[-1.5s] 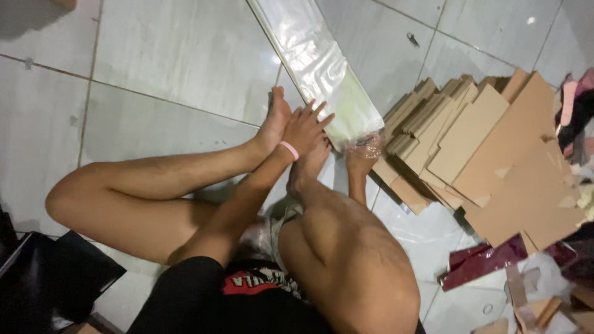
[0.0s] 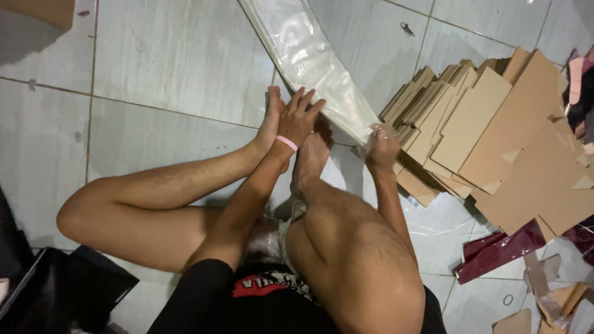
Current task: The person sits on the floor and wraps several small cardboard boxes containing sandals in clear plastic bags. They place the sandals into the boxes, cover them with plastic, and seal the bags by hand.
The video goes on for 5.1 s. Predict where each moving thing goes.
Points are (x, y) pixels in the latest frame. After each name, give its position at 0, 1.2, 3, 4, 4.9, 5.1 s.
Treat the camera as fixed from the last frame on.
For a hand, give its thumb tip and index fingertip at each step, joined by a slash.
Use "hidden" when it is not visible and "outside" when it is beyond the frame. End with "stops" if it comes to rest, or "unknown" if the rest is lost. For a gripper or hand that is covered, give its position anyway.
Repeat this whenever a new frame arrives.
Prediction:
long pack of clear plastic bags: (304, 58) outside stops
folded stack of clear plastic bags: hidden (422, 54) (345, 32) (303, 49) stops
clear plastic bag: hidden hidden (568, 130) (504, 155) (446, 241) (446, 241)
clear plastic bag: hidden hidden hidden (416, 78) (415, 106) (430, 123)
left hand: (314, 112)/(326, 98) (378, 73)/(374, 38) (266, 50)/(271, 40) (327, 142)/(329, 121) (363, 109)/(370, 108) (367, 122)/(374, 120)
right hand: (373, 129)/(370, 126) (517, 31)/(517, 25) outside (556, 196)/(543, 189) (495, 242)/(535, 267) (388, 181)/(431, 173)

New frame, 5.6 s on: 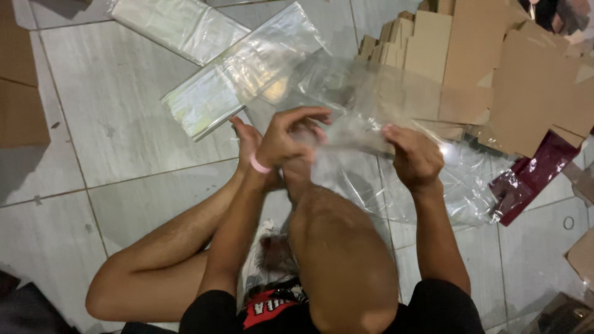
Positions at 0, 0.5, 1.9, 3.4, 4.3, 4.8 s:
long pack of clear plastic bags: (193, 32) (193, 32) (193, 32) (193, 32) (218, 59) (221, 68)
folded stack of clear plastic bags: (243, 72) (243, 72) (243, 72) (343, 99) (346, 140) (334, 158)
clear plastic bag: (367, 107) (358, 128) (358, 153) hidden hidden hidden
left hand: (325, 140)/(329, 112) (338, 116)/(344, 84) (363, 180)/(361, 166) (268, 77)/(243, 70) (280, 128)/(284, 122) (274, 144)/(284, 126)
right hand: (390, 133)/(388, 134) (415, 136)/(412, 134) (382, 176)/(390, 172) (379, 117)/(376, 115) (373, 160)/(358, 150) (357, 176)/(347, 163)

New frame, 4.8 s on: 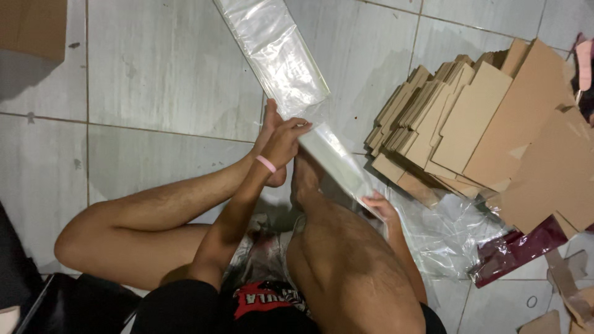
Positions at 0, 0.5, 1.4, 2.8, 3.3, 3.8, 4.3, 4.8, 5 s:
folded stack of clear plastic bags: (348, 174) (337, 172) (340, 163) (332, 146) (335, 155) (336, 146) (351, 159) (335, 172) (348, 170)
left hand: (294, 141)/(311, 127) (294, 131)/(301, 123) (308, 106)/(306, 116) (307, 121)/(308, 117) (329, 126)/(315, 109) (319, 120)/(302, 98) (349, 134)/(339, 117) (310, 133)/(308, 116) (308, 130)/(308, 115)
right hand: (361, 197)/(355, 181) (355, 192)/(353, 178) (326, 125)/(328, 108) (342, 146)/(349, 107) (344, 171)/(353, 127) (365, 175)/(361, 156) (363, 162)/(369, 136) (334, 167)/(335, 148) (346, 163)/(350, 147)

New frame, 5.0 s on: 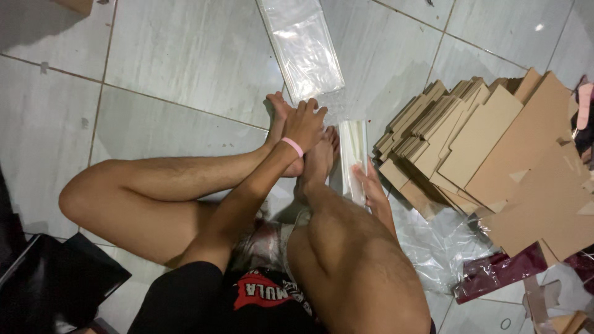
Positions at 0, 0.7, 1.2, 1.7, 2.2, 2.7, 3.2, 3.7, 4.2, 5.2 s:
long pack of clear plastic bags: (302, 45) (300, 45) (304, 53) (300, 52) (303, 57) (300, 53) (292, 51) (285, 40) (348, 56) (348, 56)
folded stack of clear plastic bags: (355, 172) (341, 158) (336, 152) (334, 146) (339, 136) (325, 113) hidden hidden hidden hidden
clear plastic bag: hidden hidden hidden hidden hidden hidden hidden hidden (392, 295) (202, 62)
left hand: (321, 126)/(323, 112) (323, 104)/(320, 109) (330, 148)/(333, 145) (320, 135)/(323, 133) (336, 145)/(336, 142) (325, 145)/(324, 141) (320, 147)/(323, 139) (321, 148)/(326, 140) (305, 148)/(293, 114) (158, 18)/outside
right hand: (352, 166)/(357, 151) (338, 146)/(344, 129) (333, 121)/(329, 112) (338, 187)/(353, 164) (348, 128)/(344, 127) (345, 166)/(342, 162) (332, 129)/(324, 122) (317, 97)/(312, 88) (403, 192)/(427, 191) outside

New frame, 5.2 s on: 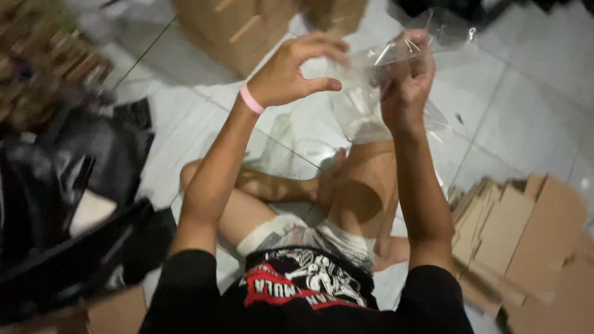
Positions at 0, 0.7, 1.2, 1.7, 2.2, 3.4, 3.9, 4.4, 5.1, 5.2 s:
clear plastic bag: (390, 93) (314, 78) (294, 130) (291, 128) (260, 145) (298, 150) stops
stack of cardboard sandal boxes: (237, 32) (237, 32) (237, 32) (237, 32) (237, 32) (211, 26) (260, 90) (262, 78) (267, 72) (269, 74)
left hand: (342, 87)/(344, 53) (268, 70)/(272, 52) (298, 98)/(288, 86) (273, 156)/(268, 136) (207, 174)/(210, 167) (209, 88)/(184, 69) (241, 145)/(226, 139) (225, 148)/(219, 138) (227, 130)/(198, 119) (228, 126)/(202, 124)
right hand: (399, 50)/(399, 47) (354, 31)/(368, 48) (337, 121)/(320, 121) (326, 141)/(332, 128) (300, 124)/(305, 133) (275, 41)/(271, 44) (306, 90)/(300, 89) (310, 83)/(303, 79) (332, 67)/(324, 64) (330, 63)/(321, 61)

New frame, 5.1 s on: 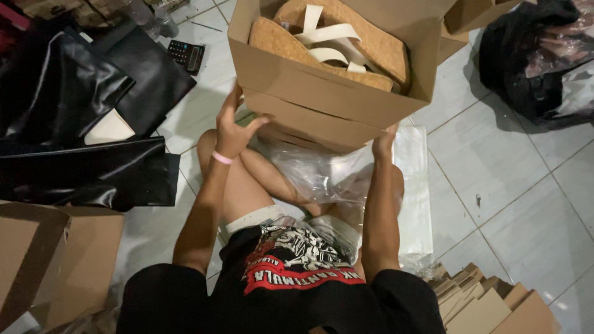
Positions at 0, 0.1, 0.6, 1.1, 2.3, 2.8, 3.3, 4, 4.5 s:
clear plastic bag: (320, 176) (320, 176) (320, 176) (320, 176) (366, 173) (367, 172) (369, 166) (339, 171) (317, 98)
stack of cardboard sandal boxes: (327, 83) (328, 86) (337, 84) (334, 73) (331, 75) stops
left hand: (266, 120)/(246, 98) (268, 115)/(246, 103) (274, 114)/(253, 87) (250, 84)/(218, 32) unknown
right hand: (388, 105)/(381, 97) (387, 101)/(380, 94) (377, 103)/(375, 94) (438, 107)/(450, 70) (406, 88)/(412, 80) (406, 89)/(413, 83) (478, 168)/(492, 146) (475, 144)/(497, 164) (444, 31)/(439, 51)

